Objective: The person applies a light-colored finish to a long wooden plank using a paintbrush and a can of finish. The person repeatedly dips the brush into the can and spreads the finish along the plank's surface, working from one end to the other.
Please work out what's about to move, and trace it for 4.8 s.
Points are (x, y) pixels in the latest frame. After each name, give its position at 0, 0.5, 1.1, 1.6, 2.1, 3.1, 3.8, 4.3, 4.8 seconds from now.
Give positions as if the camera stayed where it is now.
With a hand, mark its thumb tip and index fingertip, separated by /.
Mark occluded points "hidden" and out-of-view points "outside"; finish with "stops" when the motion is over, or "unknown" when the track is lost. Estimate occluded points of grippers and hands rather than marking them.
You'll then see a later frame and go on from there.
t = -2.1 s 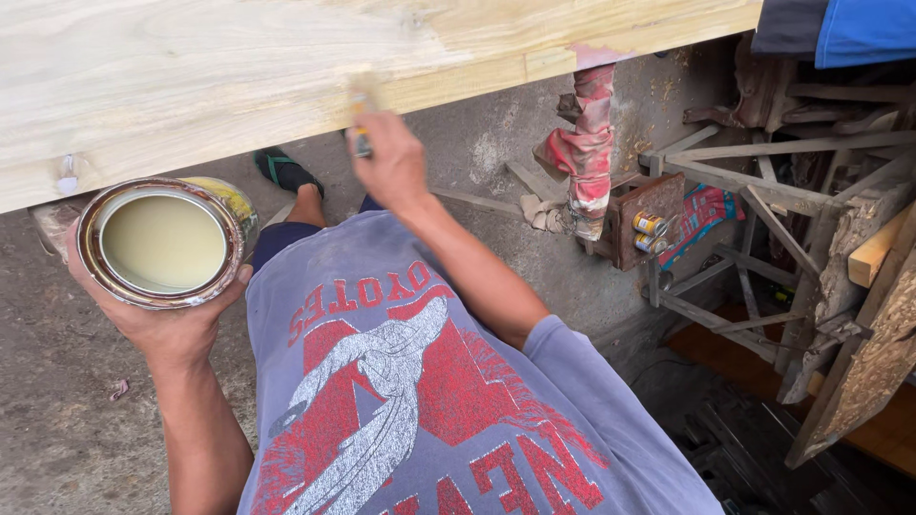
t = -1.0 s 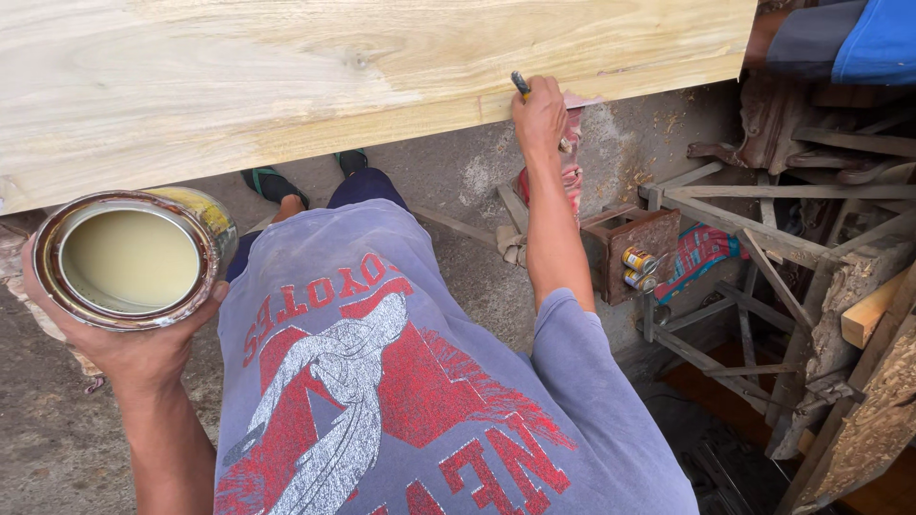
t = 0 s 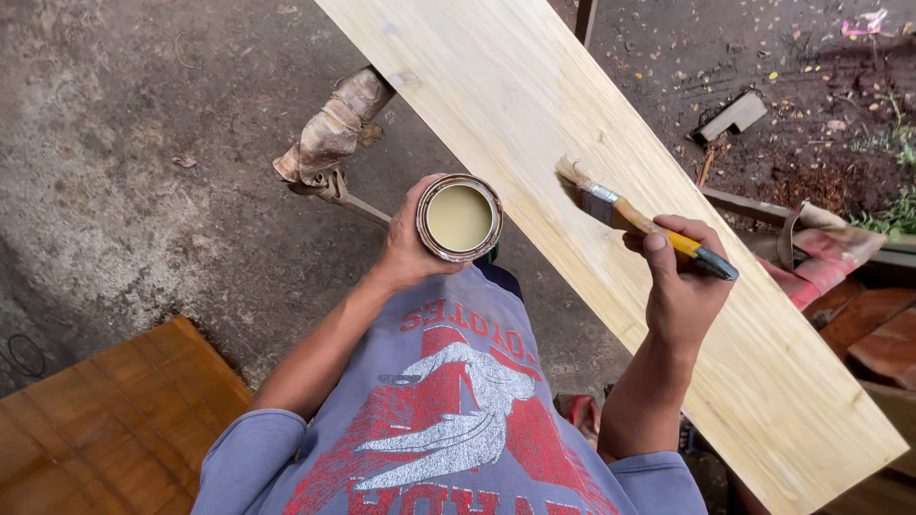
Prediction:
open metal can of finish: (459, 217) (336, 240) (322, 259) (298, 274) (302, 264) (104, 161) (60, 76) outside outside
yellow-handled paintbrush: (637, 222) (492, 207) (700, 185) (710, 179) (499, 193) (50, 137) (213, 59) (501, 34) outside
left hand: (468, 263)/(435, 175) (370, 282)/(304, 205) (352, 299)/(290, 226) (336, 312)/(263, 249) (329, 303)/(261, 239) (144, 202)/(39, 115) (96, 130)/(6, 26) outside outside
right hand: (662, 233)/(666, 221) (517, 196)/(517, 189) (706, 167)/(704, 172) (738, 167)/(735, 170) (539, 180)/(527, 178) (52, 141)/(55, 126) (232, 43)/(246, 44) (507, 39)/(513, 45) outside

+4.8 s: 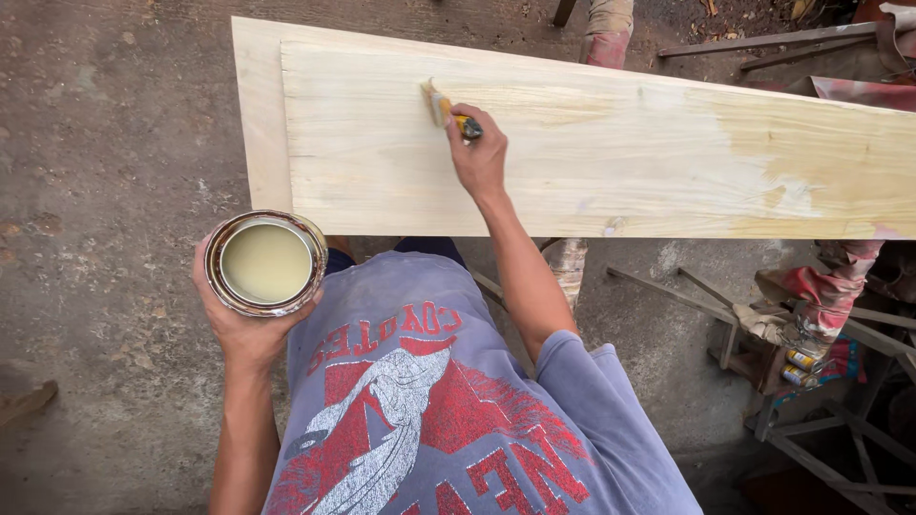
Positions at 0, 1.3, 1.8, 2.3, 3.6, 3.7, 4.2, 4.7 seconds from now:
open metal can of finish: (265, 263) (229, 216) (272, 216) (293, 208) (292, 230) (297, 235) (274, 262) (292, 267)
yellow-handled paintbrush: (449, 113) (440, 117) (600, 145) (677, 155) (452, 175) (451, 180) (293, 299) (317, 286)
left hand: (323, 296)/(211, 238) (274, 261)/(175, 171) (319, 262)/(233, 178) (342, 259)/(250, 180) (336, 275)/(252, 188) (329, 281)/(250, 193) (311, 299)/(220, 219) (323, 303)/(240, 225)
right hand: (468, 124)/(472, 116) (418, 114)/(421, 111) (589, 136)/(591, 136) (662, 145)/(662, 145) (460, 172)/(463, 170) (450, 177)/(453, 174) (294, 299)/(299, 284) (319, 289)/(327, 273)

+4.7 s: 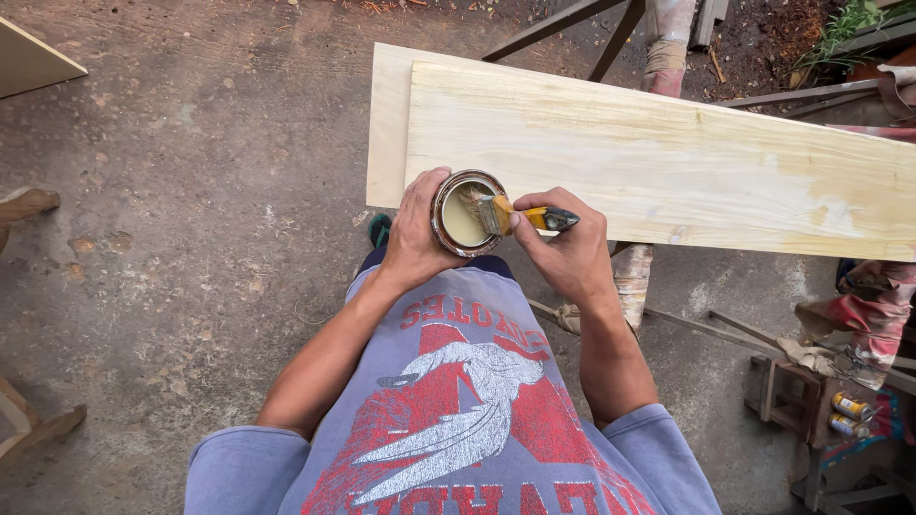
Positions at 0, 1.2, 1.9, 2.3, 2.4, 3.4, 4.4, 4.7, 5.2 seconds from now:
open metal can of finish: (468, 213) (453, 190) (444, 189) (406, 186) (388, 181) (356, 177) (407, 188) stops
yellow-handled paintbrush: (514, 216) (570, 176) (638, 154) (581, 154) (499, 140) (489, 91) (465, 226) (628, 241) (557, 209)
left hand: (479, 251)/(443, 170) (484, 236)/(429, 164) (482, 233)/(418, 163) (441, 230)/(377, 149) (423, 225)/(358, 141) (387, 221)/(316, 135) (430, 235)/(385, 145) stops
right hand: (517, 217)/(522, 206) (588, 186)/(590, 179) (640, 160)/(640, 156) (578, 155)/(580, 153) (510, 148)/(513, 145) (489, 118)/(490, 108) (468, 237)/(471, 229) (612, 236)/(613, 232) (564, 213)/(562, 212)

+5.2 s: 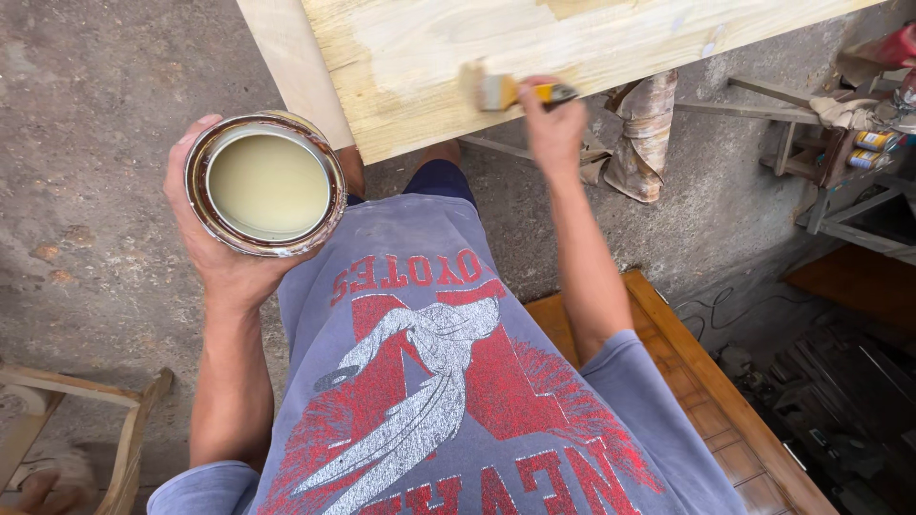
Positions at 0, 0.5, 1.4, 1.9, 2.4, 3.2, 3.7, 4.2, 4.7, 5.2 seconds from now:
open metal can of finish: (266, 185) (265, 181) (277, 171) (304, 175) (333, 181) (365, 191) (390, 167) (392, 180) (381, 164) (415, 124)
yellow-handled paintbrush: (515, 92) (424, 97) (541, 7) (498, 7) (475, 69) (433, 185) (542, 199) (446, 197) (507, 196) (626, 78)
left hand: (336, 228)/(193, 145) (342, 221)/(198, 141) (354, 213)/(206, 131) (369, 215)/(239, 130) (385, 224)/(272, 139) (400, 229)/(319, 134) (407, 213)/(340, 114) (405, 220)/(345, 124) (404, 208)/(338, 106) (458, 189)/(372, 68)
right hand: (525, 96)/(522, 93) (445, 100)/(445, 94) (524, 9)/(522, 24) (498, 22)/(502, 2) unknown

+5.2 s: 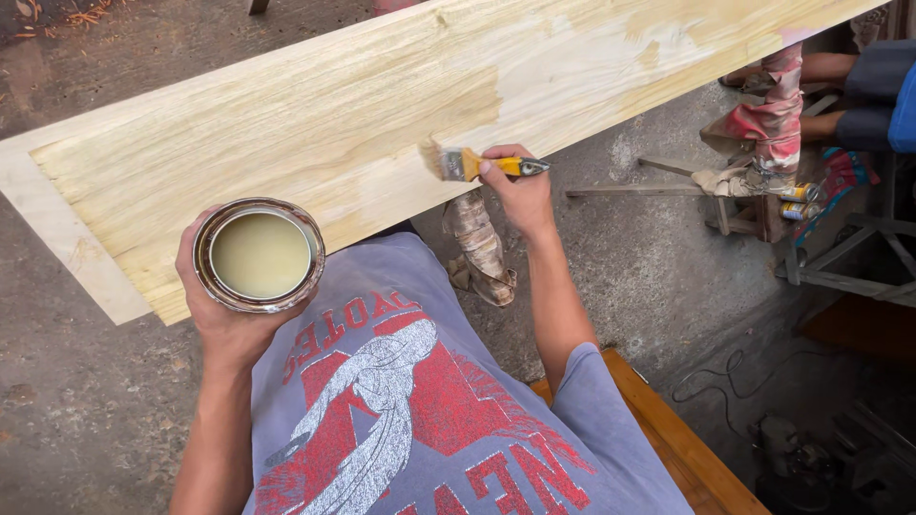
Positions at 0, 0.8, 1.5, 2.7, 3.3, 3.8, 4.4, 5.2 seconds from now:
open metal can of finish: (259, 255) (274, 230) (214, 277) (204, 280) (247, 259) (272, 240) (284, 236) (283, 244)
yellow-handled paintbrush: (482, 164) (588, 120) (494, 143) (459, 215) (498, 168) (498, 162) (493, 120) (566, 21)
left hand: (320, 295)/(204, 224) (345, 264)/(219, 209) (289, 306)/(155, 263) (279, 314)/(144, 271) (319, 297)/(196, 239) (343, 286)/(222, 224) (354, 277)/(235, 223) (351, 272)/(231, 230)
right hand: (486, 169)/(490, 161) (572, 130)/(574, 124) (479, 149)/(480, 144) (480, 209)/(483, 199) (508, 177)/(507, 172) (520, 157)/(519, 150) (513, 113)/(512, 111) (551, 22)/(554, 12)

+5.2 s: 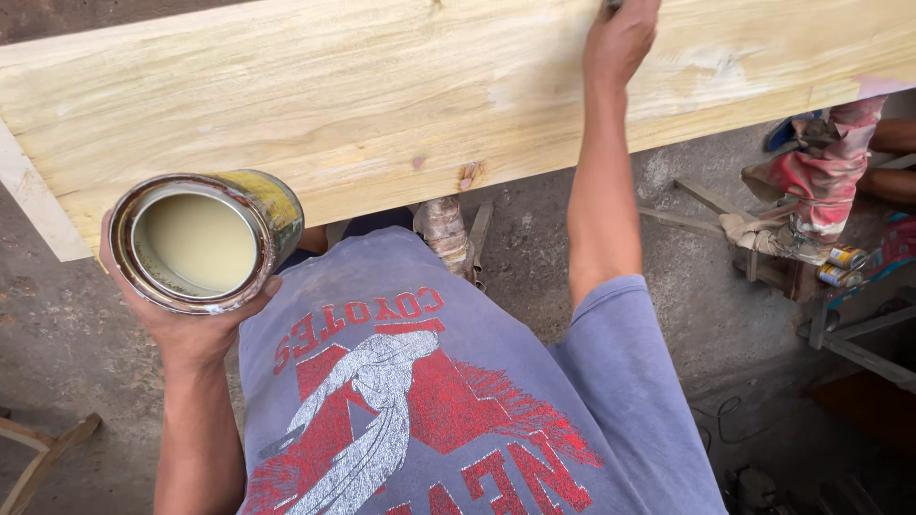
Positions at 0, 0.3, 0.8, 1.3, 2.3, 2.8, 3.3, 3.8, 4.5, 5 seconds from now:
open metal can of finish: (199, 242) (196, 246) (200, 231) (15, 276) outside outside (0, 297) (58, 303) (480, 323) (579, 361)
yellow-handled paintbrush: (613, 6) (401, 108) (396, 164) (447, 126) (228, 177) (209, 216) (185, 254) (243, 229) (595, 427) (631, 423)
left hand: (281, 282)/(134, 219) (279, 277)/(129, 224) (276, 272)/(124, 215) (128, 313)/outside (66, 333)/outside (84, 327)/outside (89, 330)/outside (133, 338)/outside (462, 357)/(483, 288) (553, 377)/(596, 331)
right hand: (594, 4)/outside (430, 100)/(428, 97) (417, 163)/(417, 153) (447, 146)/(449, 139) (210, 191)/(211, 184) (214, 222)/(209, 214) (217, 248)/(216, 238) (254, 239)/(257, 225) (597, 438)/(602, 424) (633, 424)/(643, 420)

